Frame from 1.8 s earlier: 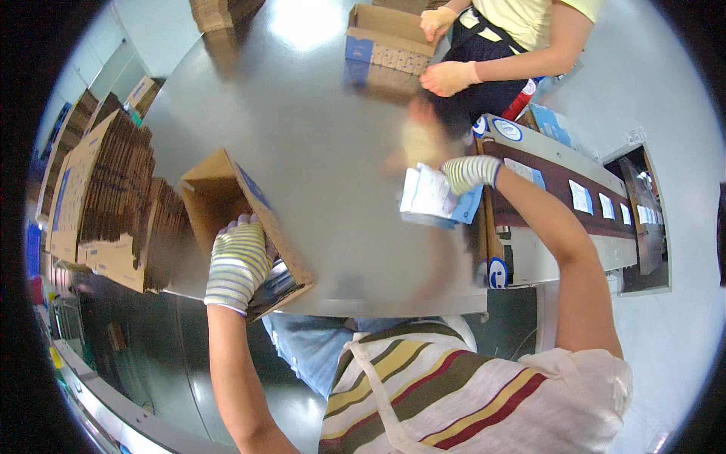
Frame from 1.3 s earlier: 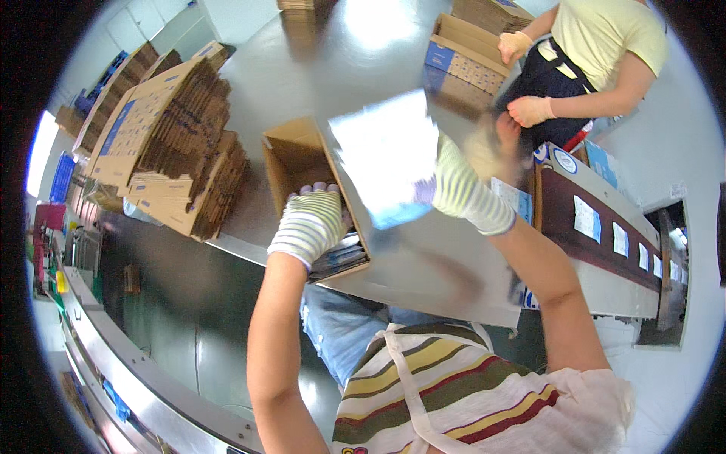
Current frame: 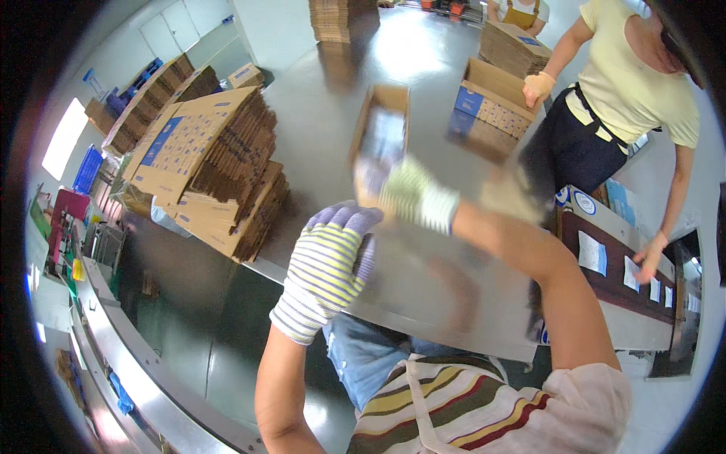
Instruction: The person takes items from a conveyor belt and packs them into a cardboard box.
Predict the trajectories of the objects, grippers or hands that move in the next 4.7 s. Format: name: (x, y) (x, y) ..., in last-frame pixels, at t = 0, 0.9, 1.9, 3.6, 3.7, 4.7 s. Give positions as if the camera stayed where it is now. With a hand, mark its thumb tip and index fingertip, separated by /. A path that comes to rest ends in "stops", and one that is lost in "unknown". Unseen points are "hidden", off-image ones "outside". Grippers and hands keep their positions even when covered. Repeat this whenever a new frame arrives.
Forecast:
brown cardboard box with blue label: (184, 142) (184, 145) (412, 185) (391, 244) (396, 241) (401, 238)
left hand: (370, 244)/(375, 217) (218, 172)/(201, 155) (297, 331)/(284, 318) (413, 255)/(402, 242) (412, 251)/(404, 237) (412, 292)/(405, 267)
right hand: (383, 198)/(388, 183) (386, 239)/(384, 215) (465, 153)/(471, 153) (455, 193)/(451, 206) (452, 191)/(450, 203) (407, 272)/(408, 232)

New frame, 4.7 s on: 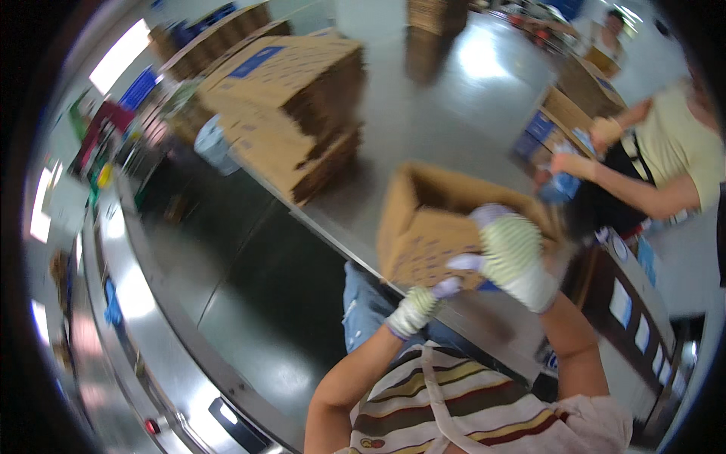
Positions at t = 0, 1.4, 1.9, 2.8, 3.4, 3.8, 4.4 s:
left hand: (454, 282)/(452, 257) (426, 278)/(418, 274) (419, 272)/(413, 270) (416, 272)/(414, 268) (413, 276)/(410, 273) stops
right hand: (461, 259)/(472, 222) (451, 226)/(447, 230) (445, 225)/(443, 229) (446, 224)/(444, 228) (440, 228)/(439, 227) stops

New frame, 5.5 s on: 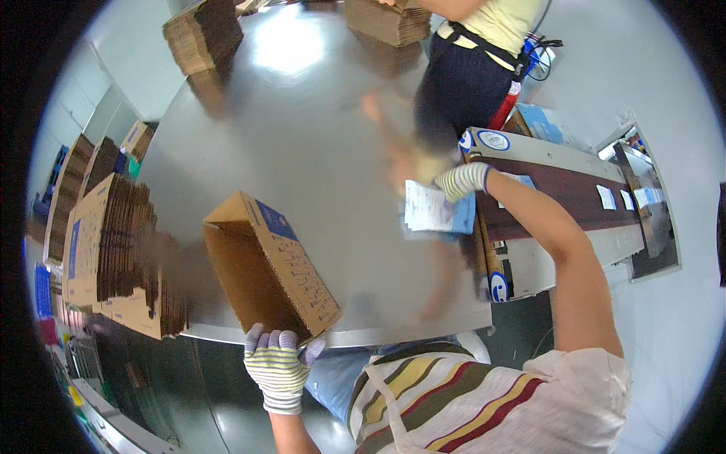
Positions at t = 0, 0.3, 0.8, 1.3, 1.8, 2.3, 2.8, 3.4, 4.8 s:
brown cardboard box with blue label: (268, 270) (267, 267) (264, 261) (265, 268) (292, 264) (273, 258) (272, 260) (268, 266) (276, 264)
bunch of white and blue packets: (438, 208) (406, 285) (353, 231) (310, 288) (317, 316) (318, 328) hidden hidden hidden
bunch of white and blue packets: hidden hidden hidden hidden hidden (454, 204) (448, 202) (389, 274) (291, 308)
left hand: (323, 337)/(291, 340) (326, 331)/(297, 335) (336, 320)/(316, 317) (299, 320)/(289, 298) (312, 291)/(304, 285) (313, 311)/(302, 303) (309, 301)/(296, 293) (314, 302)/(299, 289) (298, 277)/(285, 271)
right hand: (447, 220)/(433, 196) (414, 289)/(404, 264) (345, 288)/(326, 253) (331, 306)/(303, 266) (339, 336)/(312, 279) (319, 343)/(289, 269) (456, 177)/(447, 159) (398, 284)/(386, 246) (297, 345)/(291, 337)

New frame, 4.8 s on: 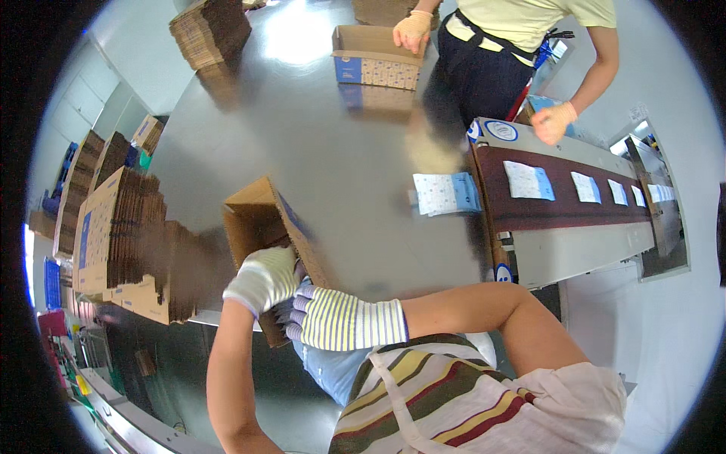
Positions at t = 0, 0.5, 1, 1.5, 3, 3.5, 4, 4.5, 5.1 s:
brown cardboard box with blue label: (276, 259) (269, 270) (271, 267) (272, 268) (271, 271) (272, 269) (268, 268) (265, 270) (272, 263)
bunch of white and blue packets: hidden hidden hidden hidden (437, 195) (437, 195) (418, 238) (356, 234) (228, 240)
left hand: (297, 270)/(285, 265) (287, 288)/(278, 264) (289, 288)/(279, 264) (287, 291)/(275, 266) (283, 294)/(270, 267) (288, 293)/(275, 267) (290, 289)/(279, 264) (298, 279)/(282, 258) (308, 271)/(293, 253)
right hand: (297, 338)/(291, 330) (392, 205)/(393, 187) (380, 289)/(379, 271) (365, 300)/(359, 273) (580, 178)/(576, 167) (510, 179)/(498, 159) (430, 246)/(422, 212) (361, 251)/(342, 217) (265, 260)/(246, 210)

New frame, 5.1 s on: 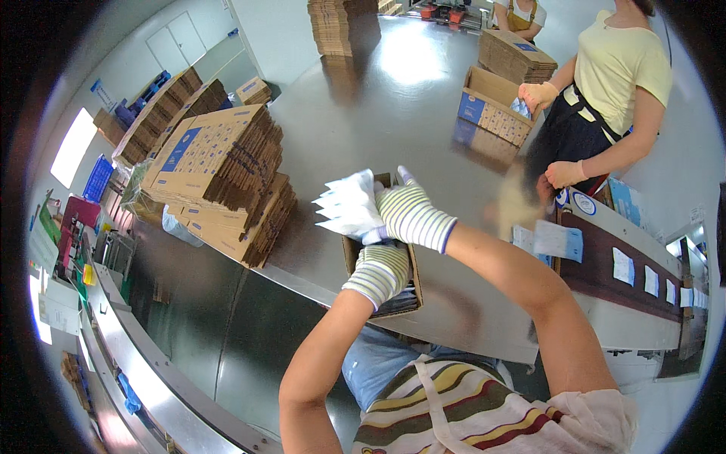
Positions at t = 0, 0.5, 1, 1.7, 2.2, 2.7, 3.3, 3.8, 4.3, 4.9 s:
brown cardboard box with blue label: (381, 244) (378, 243) (415, 103) (408, 25) (408, 25) (408, 25) (408, 25) (408, 25) (408, 25) hidden
bunch of white and blue packets: (354, 208) (376, 220) (423, 90) hidden hidden hidden hidden hidden hidden hidden
brown cardboard box with blue label: (198, 153) (198, 153) (198, 153) (198, 153) (197, 148) (194, 150) (193, 151) (388, 230) (384, 261) (367, 257)
left hand: (406, 264)/(397, 244) (402, 267)/(397, 258) (359, 259)/(362, 234) (252, 121)/(239, 93) (272, 131)/(258, 107) (272, 125)/(262, 110) (234, 135)/(235, 125) (292, 275)/(290, 266) (306, 259)/(283, 254) (293, 262)/(280, 255)
right hand: (377, 239)/(376, 191) (401, 305)/(399, 270) (391, 150)/(388, 114) (382, 258)/(386, 230) (386, 257)/(389, 232) (387, 258)/(391, 233) (386, 258)/(389, 235) (484, 154)/(461, 148) (452, 191)/(454, 187) (421, 218)/(430, 186)

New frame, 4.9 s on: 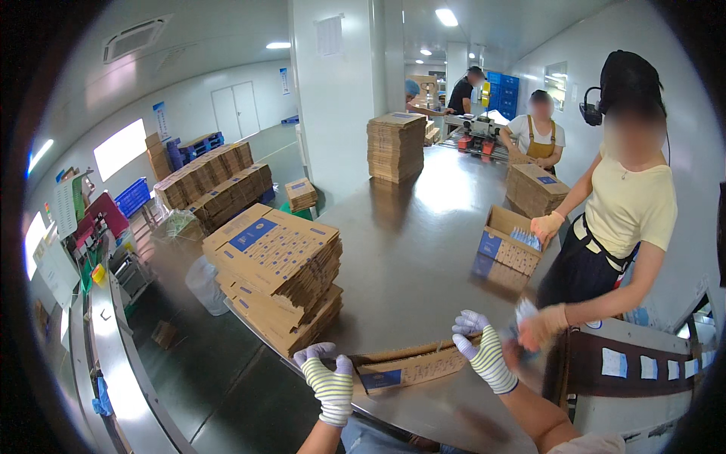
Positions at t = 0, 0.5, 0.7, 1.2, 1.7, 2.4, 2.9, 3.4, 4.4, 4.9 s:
brown cardboard box with blue label: (408, 365) (408, 359) (408, 358) (408, 356) (404, 349) (419, 361) (414, 349) (423, 340) (406, 334) (411, 340)
bunch of white and blue packets: hidden hidden hidden hidden (548, 357) (548, 357) (548, 357) (532, 360) (399, 356) (418, 367)
left hand: (341, 359)/(331, 352) (354, 368)/(346, 350) (379, 388)/(373, 349) (388, 374)/(363, 367) (426, 362)/(411, 342) (402, 408)/(402, 396) (407, 407)/(400, 399) (415, 401)/(406, 390) (425, 394)/(418, 389) (408, 343)/(400, 342)
right hand: (455, 339)/(464, 313) (455, 343)/(463, 325) (454, 344)/(458, 323) (437, 348)/(450, 352) (433, 335)/(435, 326) (423, 380)/(429, 354) (486, 338)/(487, 316) (543, 369)/(539, 352) (393, 374)/(393, 343) (407, 398)/(411, 355)

